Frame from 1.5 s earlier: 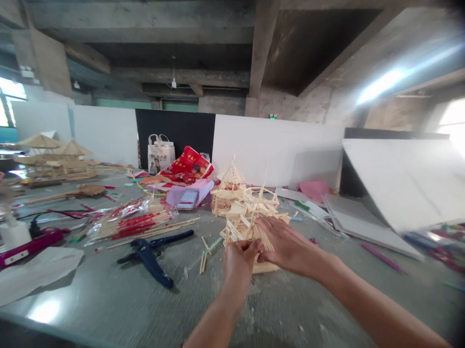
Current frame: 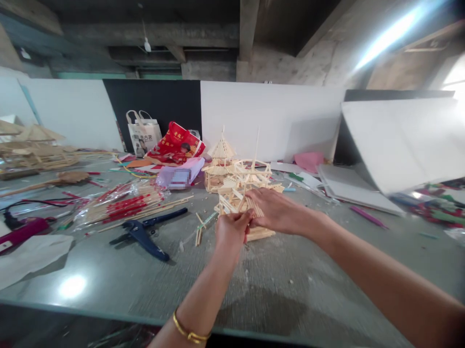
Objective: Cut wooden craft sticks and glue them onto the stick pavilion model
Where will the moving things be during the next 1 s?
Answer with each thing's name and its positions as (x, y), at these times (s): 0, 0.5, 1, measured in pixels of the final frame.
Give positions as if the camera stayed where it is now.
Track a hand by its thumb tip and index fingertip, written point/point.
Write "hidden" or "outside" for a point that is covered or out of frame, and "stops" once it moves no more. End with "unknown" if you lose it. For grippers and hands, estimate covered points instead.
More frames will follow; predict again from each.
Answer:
right hand: (254, 217)/(243, 198) (263, 222)/(246, 195) (253, 217)/(244, 197)

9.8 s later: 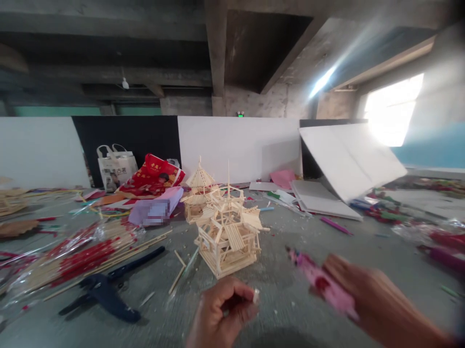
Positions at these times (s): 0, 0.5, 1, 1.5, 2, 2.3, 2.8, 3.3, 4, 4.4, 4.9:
pink hot glue gun: (322, 283) (294, 237) (302, 241) stops
short wooden stick: (256, 297) (241, 294) (246, 274) (253, 239) (247, 235) (246, 234) (245, 233) (245, 232) (242, 234) stops
left hand: (259, 301)/(255, 305) (242, 282)/(235, 291) (242, 264)/(236, 272) (234, 264)/(231, 271) (222, 253)/(218, 247) (229, 248)/(229, 227) (236, 251)/(234, 222) (241, 251)/(235, 219) (242, 253)/(236, 219) (236, 254)/(236, 219) (236, 253)/(235, 219)
right hand: (324, 282)/(325, 282) (297, 241)/(298, 240) (259, 288)/(251, 294) (261, 246)/(256, 246) (257, 246)/(253, 246) (256, 244)/(252, 244) (254, 244)/(251, 243) (253, 243)/(251, 243) (249, 245)/(245, 240) (256, 246)/(248, 239) (251, 247)/(242, 239)

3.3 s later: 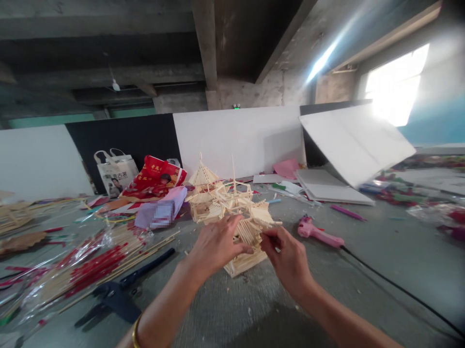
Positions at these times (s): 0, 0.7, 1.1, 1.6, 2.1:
right hand: (266, 240)/(264, 239) (262, 241)/(257, 237) (270, 243)/(260, 236) (265, 243)/(254, 236) (264, 242)/(256, 239)

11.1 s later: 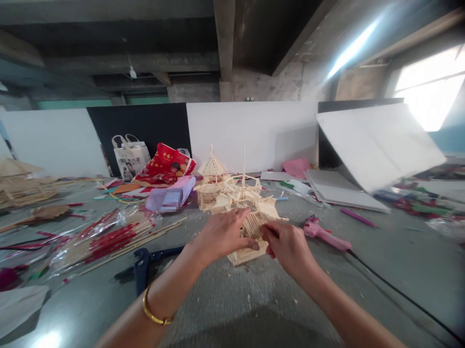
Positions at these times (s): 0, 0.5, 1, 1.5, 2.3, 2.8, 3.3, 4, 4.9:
left hand: (262, 246)/(254, 208) (257, 247)/(254, 209) (253, 245)/(252, 207) (255, 245)/(251, 205) (255, 245)/(251, 203) (256, 249)/(251, 203) (249, 240)/(244, 207) (267, 251)/(262, 215) (258, 245)/(261, 217)
right hand: (268, 230)/(264, 242) (276, 230)/(265, 222) (265, 230)/(254, 222) (264, 231)/(252, 220) (262, 235)/(258, 225) (272, 238)/(259, 218) (294, 303)/(280, 291) (281, 290)/(277, 289) (265, 239)/(256, 234)

